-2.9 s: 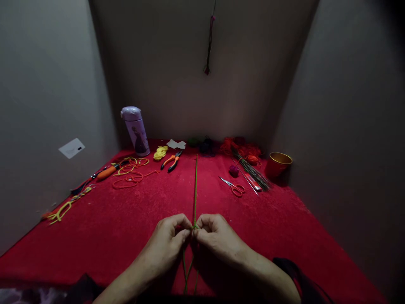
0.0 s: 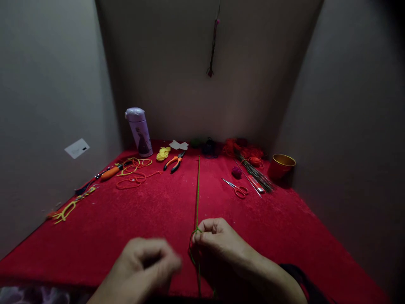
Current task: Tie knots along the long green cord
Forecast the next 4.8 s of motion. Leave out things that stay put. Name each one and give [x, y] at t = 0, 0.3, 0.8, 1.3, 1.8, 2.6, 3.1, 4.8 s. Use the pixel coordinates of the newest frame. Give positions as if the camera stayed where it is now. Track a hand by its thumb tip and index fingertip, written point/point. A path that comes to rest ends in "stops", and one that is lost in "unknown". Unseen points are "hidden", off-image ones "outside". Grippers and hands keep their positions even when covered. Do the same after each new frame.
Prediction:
left hand: [178, 248]/[184, 246] [200, 229]/[204, 238] [202, 227]/[197, 240] [205, 226]/[198, 239] [203, 229]/[204, 242] [189, 273]/[201, 264] [191, 268]/[198, 270] [205, 225]/[198, 238]
right hand: [196, 242]/[196, 246] [194, 238]/[198, 243] [208, 256]/[209, 270] [226, 264]/[209, 246] [199, 228]/[203, 243] [196, 240]/[200, 249] [200, 243]/[201, 244] [222, 262]/[212, 248]

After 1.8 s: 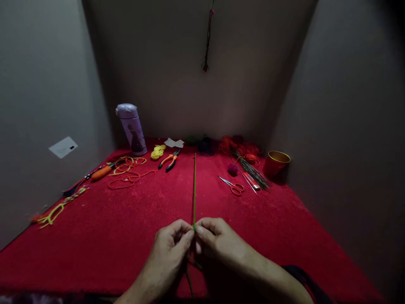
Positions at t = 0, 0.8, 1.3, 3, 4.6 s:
left hand: [199, 229]/[199, 243] [185, 274]/[197, 264] [185, 272]/[193, 272] [201, 225]/[194, 238] [197, 271]/[192, 290]
right hand: [194, 228]/[199, 243] [191, 241]/[196, 250] [195, 244]/[196, 245] [217, 264]/[207, 250] [197, 242]/[199, 244]

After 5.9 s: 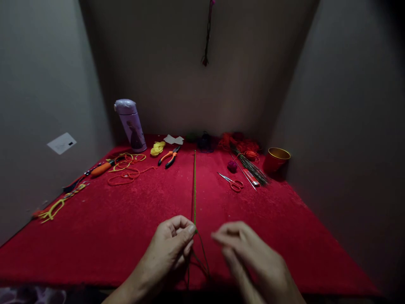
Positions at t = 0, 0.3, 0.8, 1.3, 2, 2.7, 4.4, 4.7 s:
long green cord: [195, 215] [194, 212] [196, 213] [198, 213] [198, 218] [199, 227] [201, 223] [200, 226]
left hand: [197, 221]/[191, 236] [198, 225]/[196, 239] [184, 243]/[189, 252] [191, 259]/[197, 263] [185, 239]/[187, 243] outside [204, 232]/[198, 239] [205, 232]/[196, 238]
right hand: [222, 239]/[208, 229] [190, 225]/[192, 236] [192, 230]/[203, 239] [195, 239]/[199, 241] [194, 237]/[199, 241] [197, 248]/[202, 249] [197, 303]/outside [217, 281]/[204, 270]

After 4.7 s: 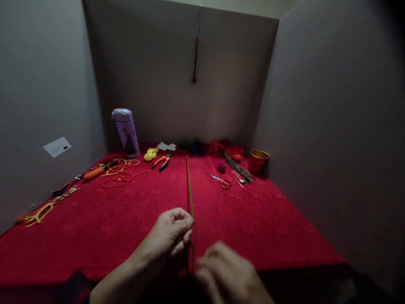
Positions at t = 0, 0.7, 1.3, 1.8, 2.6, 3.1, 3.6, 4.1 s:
left hand: [197, 216]/[189, 225] [194, 218]/[189, 229] [186, 224]/[188, 234] unknown
right hand: [208, 253]/[196, 248] [189, 220]/[197, 230] [184, 219]/[190, 232] [185, 218]/[193, 232] [184, 227]/[188, 231] [195, 237]/[201, 252] unknown

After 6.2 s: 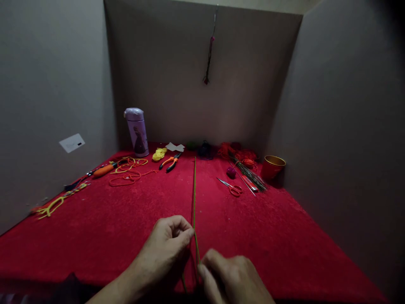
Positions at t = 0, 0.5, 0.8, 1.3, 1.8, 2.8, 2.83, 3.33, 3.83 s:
left hand: [200, 227]/[192, 241] [199, 227]/[191, 240] [199, 227]/[192, 242] [182, 244]/[183, 254] [183, 248]/[188, 245] [185, 237]/[187, 238] [184, 237]/[188, 238] [195, 229]/[189, 240] [204, 226]/[192, 238]
right hand: [198, 271]/[201, 285] [216, 233]/[208, 249] [191, 221]/[192, 246] [188, 234]/[200, 244] [191, 243]/[193, 248] [190, 241]/[197, 248] [190, 242]/[198, 248] [199, 253]/[209, 272] [212, 283]/[204, 292]

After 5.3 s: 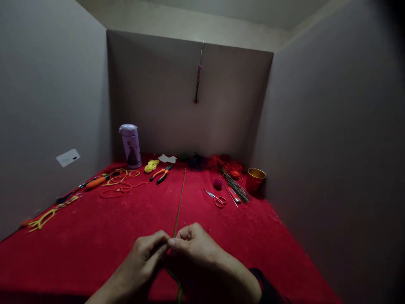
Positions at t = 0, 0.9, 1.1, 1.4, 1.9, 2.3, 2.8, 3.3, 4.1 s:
long green cord: [177, 225] [173, 234] [171, 237] [167, 248] [170, 249] [172, 246] [170, 246] [168, 273] [176, 241]
left hand: [170, 245]/[168, 258] [164, 252]/[167, 251] [160, 251]/[162, 250] [158, 277]/[166, 271] outside [170, 250]/[171, 256] [176, 263]/[170, 263] [177, 268]/[168, 273] [172, 260]/[171, 268]
right hand: [167, 242]/[182, 251] [172, 249]/[172, 256] [171, 250]/[172, 257] [170, 260]/[173, 267] [173, 267]/[172, 266] [171, 265]/[175, 264] [180, 261]/[179, 267] outside [172, 251]/[181, 264]

